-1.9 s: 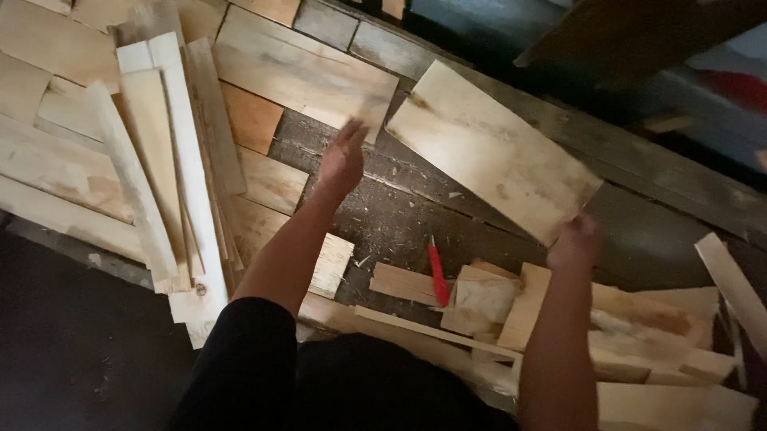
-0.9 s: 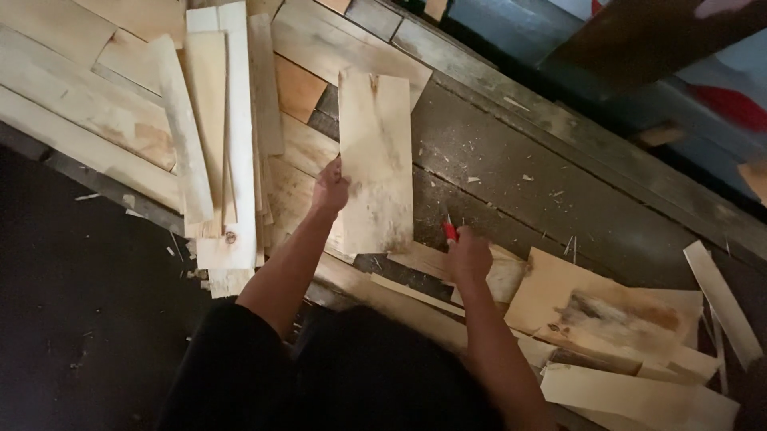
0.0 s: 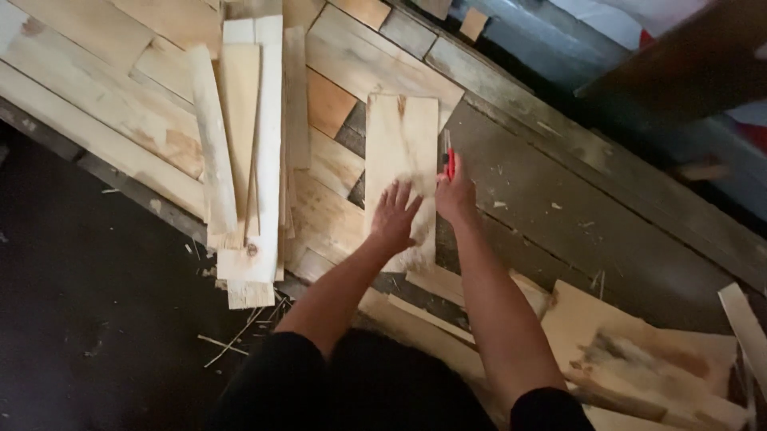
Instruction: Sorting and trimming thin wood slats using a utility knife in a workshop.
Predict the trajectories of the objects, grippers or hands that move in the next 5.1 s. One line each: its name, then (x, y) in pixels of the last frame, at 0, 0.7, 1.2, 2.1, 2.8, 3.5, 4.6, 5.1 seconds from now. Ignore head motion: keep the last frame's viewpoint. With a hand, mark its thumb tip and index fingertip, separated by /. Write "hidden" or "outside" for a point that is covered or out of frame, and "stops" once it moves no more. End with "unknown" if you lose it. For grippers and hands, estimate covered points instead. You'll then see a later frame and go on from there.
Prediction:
red utility knife: (449, 162) (441, 125) (440, 124) (441, 128) (439, 144) (441, 168) (439, 199) (439, 216)
right hand: (444, 174)/(456, 154) (438, 138)/(444, 110) (439, 136)/(444, 108) (439, 145)/(447, 114) (428, 164)/(444, 133) (441, 185)/(445, 157) (434, 222)/(446, 190) (437, 234)/(445, 205)

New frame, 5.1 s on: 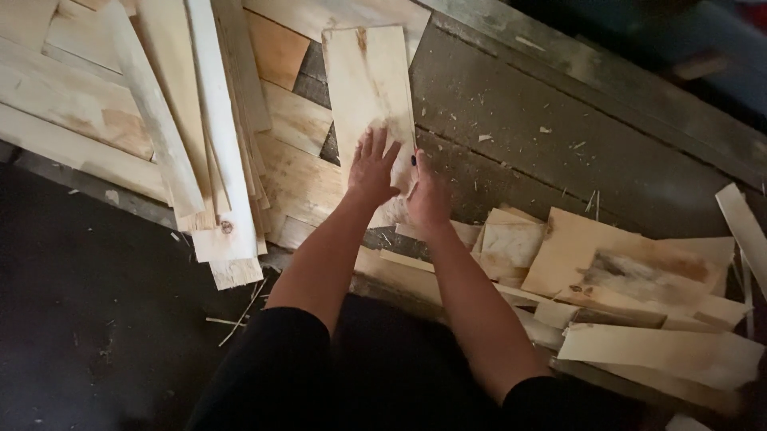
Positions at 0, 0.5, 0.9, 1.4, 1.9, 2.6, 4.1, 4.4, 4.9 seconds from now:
red utility knife: (415, 162) (416, 178) (420, 190) (422, 214) (424, 233) (428, 243) (408, 142) (411, 165) (419, 203)
right hand: (415, 181)/(419, 148) (404, 202)/(421, 168) (425, 207)/(424, 179) (424, 236)/(428, 204) (427, 255)/(432, 226) (437, 275)/(437, 240) (412, 160)/(410, 128) (407, 189)/(413, 151) (425, 226)/(424, 193)

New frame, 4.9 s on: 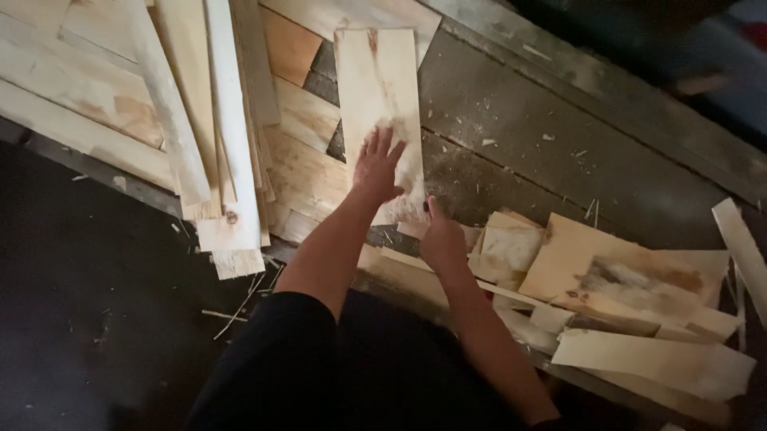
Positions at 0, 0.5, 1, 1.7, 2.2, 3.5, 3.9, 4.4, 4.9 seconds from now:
red utility knife: (427, 206) (430, 237) (424, 117) (414, 63) (413, 63) (430, 154) (428, 170) (426, 158) (426, 169)
right hand: (432, 229)/(431, 197) (432, 258)/(438, 228) (423, 129)/(427, 102) (416, 81)/(418, 47) (416, 74)/(413, 48) (432, 171)/(436, 139) (430, 184)/(433, 154) stops

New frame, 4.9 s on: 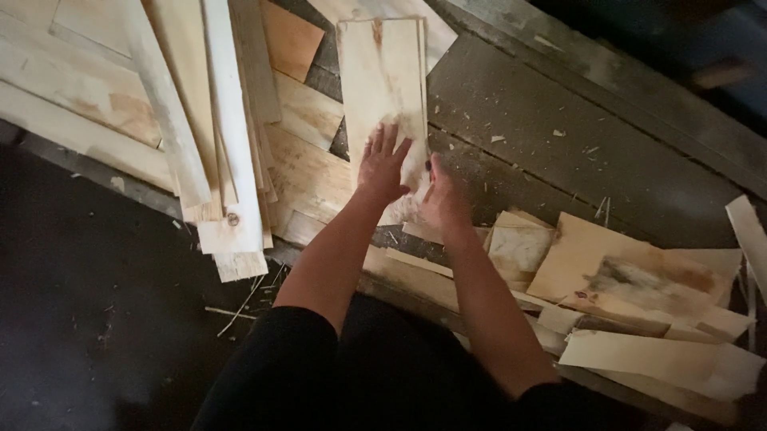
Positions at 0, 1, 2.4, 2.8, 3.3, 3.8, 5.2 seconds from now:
red utility knife: (430, 168) (433, 226) (433, 194) (432, 195) (432, 209) (439, 236) (613, 241)
long thin wood strip: hidden hidden (427, 105) (427, 105) (427, 105) (427, 105) (582, 179)
right hand: (433, 179)/(436, 149) (433, 249)/(439, 223) (434, 209)/(440, 178) (436, 210)/(439, 179) (433, 229)/(438, 201) (445, 254)/(447, 227) (580, 253)/(593, 247)

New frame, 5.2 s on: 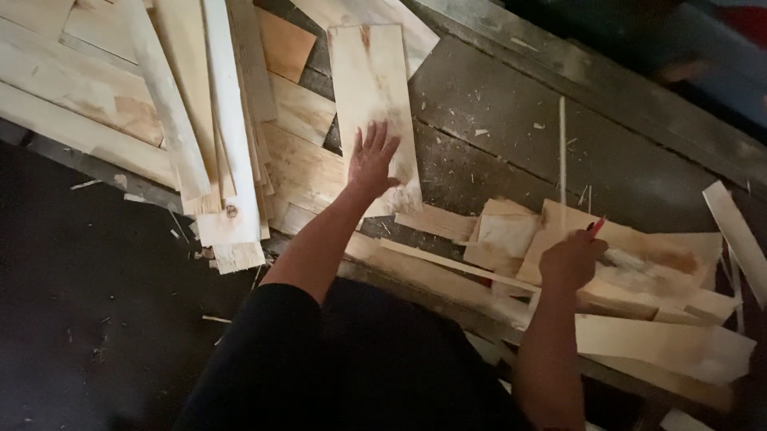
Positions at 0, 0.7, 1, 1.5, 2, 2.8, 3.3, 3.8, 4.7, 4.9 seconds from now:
wide pale wood slat with dark knot: (374, 119) (371, 123) (372, 124) (381, 109) (406, 65) (410, 71) stops
red utility knife: (594, 230) (476, 190) (474, 193) (480, 192) (484, 182) (447, 158) (442, 161) (439, 161) (440, 169) (442, 171)
left hand: (399, 185)/(397, 134) (334, 205)/(331, 199) (346, 208)/(337, 200) (355, 200)/(354, 189) (379, 151)/(374, 145) (413, 180)/(433, 159) stops
right hand: (564, 243)/(576, 237) (463, 215)/(482, 204) (460, 227)/(466, 209) (462, 226)/(472, 204) (477, 206)/(480, 185) (454, 168)/(463, 140) (454, 167)/(459, 138) (452, 176)/(457, 141) (453, 177)/(460, 146) (454, 179)/(457, 150)

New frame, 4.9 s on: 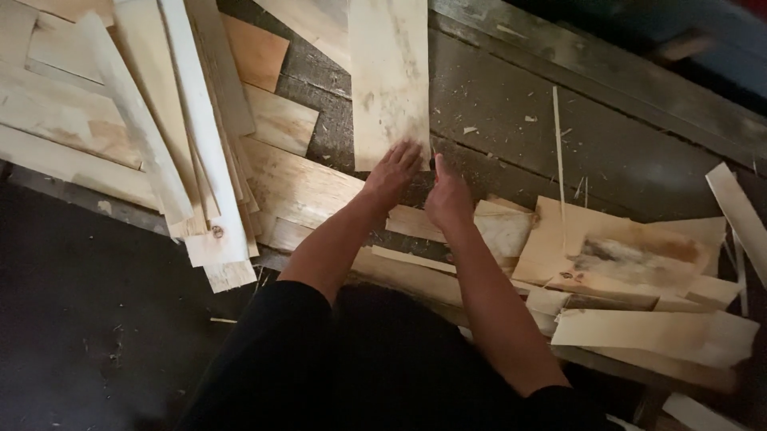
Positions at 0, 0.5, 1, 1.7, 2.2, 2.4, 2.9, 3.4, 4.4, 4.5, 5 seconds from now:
wide pale wood slat with dark knot: (389, 71) (388, 68) (390, 66) (386, 63) (390, 63) (390, 63) (386, 169) (372, 173) stops
red utility knife: (435, 164) (432, 173) (434, 193) (499, 153) (507, 166) (507, 166) (507, 166) (507, 166) hidden hidden hidden
wide wood slat with grey streak: (314, 18) (314, 18) (314, 18) (314, 18) (314, 18) (314, 18) (314, 18) (314, 18) outside outside (312, 6)
stack of long narrow wood slats: (171, 120) (171, 120) (171, 120) (171, 120) (171, 120) (171, 120) (171, 120) (171, 120) (161, 109) (152, 109) (162, 114)
left hand: (402, 180)/(420, 155) (409, 187)/(419, 153) (403, 179)/(419, 156) (361, 151)/(356, 131) (359, 141)/(350, 137) (365, 142)/(365, 135) (340, 201)/(342, 202) (239, 24)/(239, 3) outside outside outside
right hand: (439, 183)/(441, 152) (434, 197)/(438, 163) (433, 222)/(441, 184) (471, 181)/(484, 148) (407, 157)/(427, 152) (410, 156)/(439, 141) (470, 185)/(465, 189) (399, 79)/(421, 46) (357, 64)/outside (363, 62)/outside (392, 8)/(394, 10)

